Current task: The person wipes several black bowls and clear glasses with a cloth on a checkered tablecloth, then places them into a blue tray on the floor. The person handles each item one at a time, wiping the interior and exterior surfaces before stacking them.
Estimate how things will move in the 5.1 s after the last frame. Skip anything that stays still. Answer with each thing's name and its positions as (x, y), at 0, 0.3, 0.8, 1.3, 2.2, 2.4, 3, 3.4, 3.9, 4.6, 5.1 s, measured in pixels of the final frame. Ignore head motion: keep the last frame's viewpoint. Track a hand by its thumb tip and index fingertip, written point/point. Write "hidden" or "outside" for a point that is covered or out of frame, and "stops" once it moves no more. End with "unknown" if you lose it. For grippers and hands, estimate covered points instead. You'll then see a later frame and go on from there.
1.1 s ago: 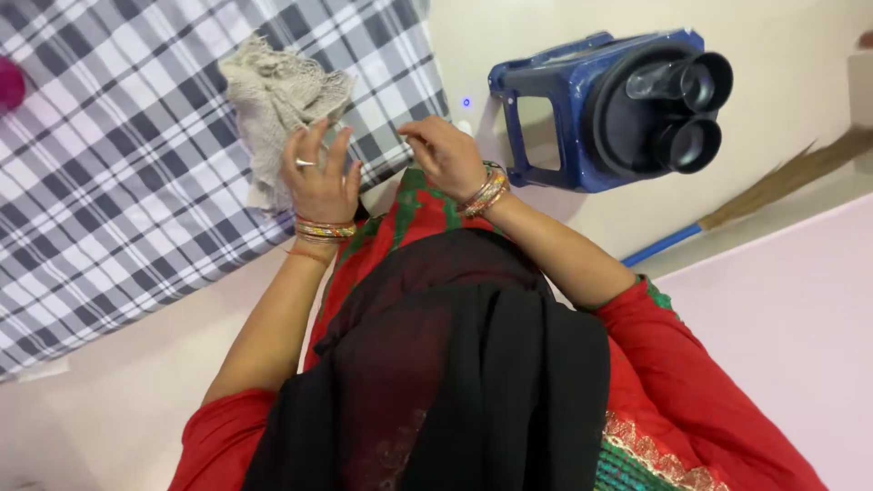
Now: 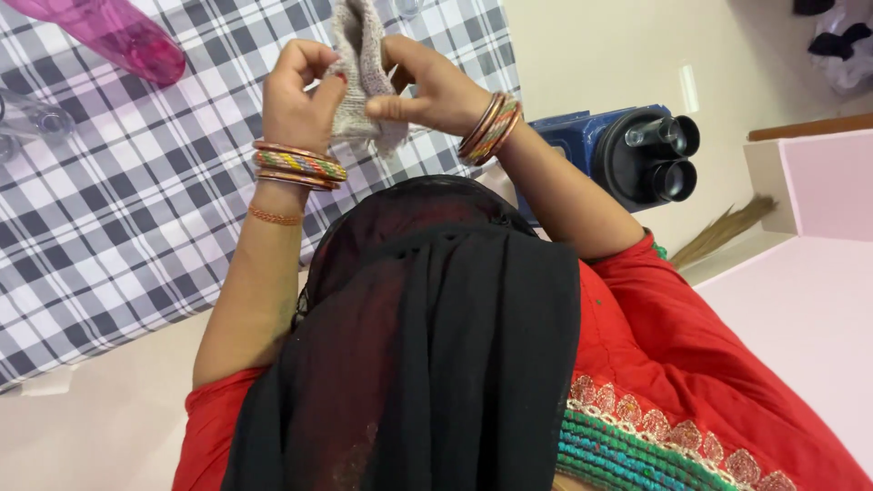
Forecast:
beige knitted cloth: (363, 79) (372, 65) (381, 102) (455, 119) (397, 84) (402, 82) (380, 86) (387, 66) (412, 113) (426, 110) (409, 120)
clear drinking glass: (406, 7) (406, 7) (406, 7) outside (396, 123) (393, 118) (378, 126) (360, 93) (387, 146) (401, 116) (382, 117)
left hand: (336, 68)/(333, 59) (352, 115)/(323, 39) (368, 142)/(389, 81) (365, 19)/(364, 1) (377, 124)/(385, 124) (381, 122)/(384, 111) (356, 117)/(365, 104) (339, 88)/(329, 61) (397, 148)/(355, 59) (368, 86)/(369, 99) (335, 90)/(356, 109)
right hand: (374, 107)/(384, 58) (413, 42)/(395, 15) (405, 134)/(390, 54) (470, 121)/(469, 95) (416, 151)/(389, 56) (407, 148)/(380, 64) (389, 147)/(352, 45) (371, 125)/(369, 29) (405, 148)/(393, 97) (426, 152)/(421, 116) (409, 149)/(401, 121)

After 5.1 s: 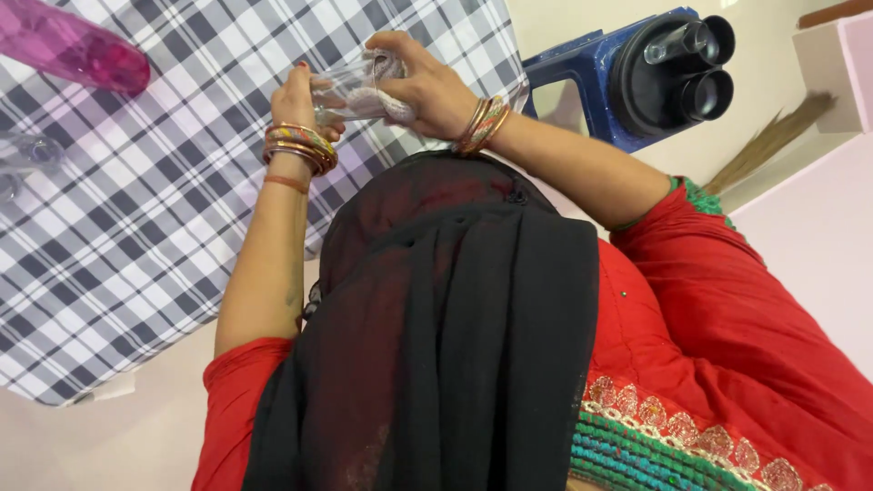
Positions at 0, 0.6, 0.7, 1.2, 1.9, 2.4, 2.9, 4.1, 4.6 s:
beige knitted cloth: (381, 89) (373, 94) (372, 70) (380, 61) (360, 97) (373, 109) (377, 46) (385, 94) (385, 85)
clear drinking glass: (348, 90) (341, 108) (347, 110) (339, 105) (271, 40) (277, 30) (273, 38) (340, 88) (343, 83)
left hand: (300, 62)/(330, 81) (288, 71)/(321, 91) (299, 74)/(335, 103) (361, 126)/(334, 42) (276, 25)/(202, 23) (334, 21)/outside (324, 52)/outside (364, 133)/(337, 69) (361, 131)/(320, 52)
right hand: (387, 122)/(372, 91) (391, 123)/(370, 101) (395, 110)/(370, 100) (364, 87)/(357, 46) (355, 49)/(339, 75) (362, 44)/(339, 57) (389, 6)/(365, 14) (360, 95)/(366, 76) (361, 83)/(362, 58)

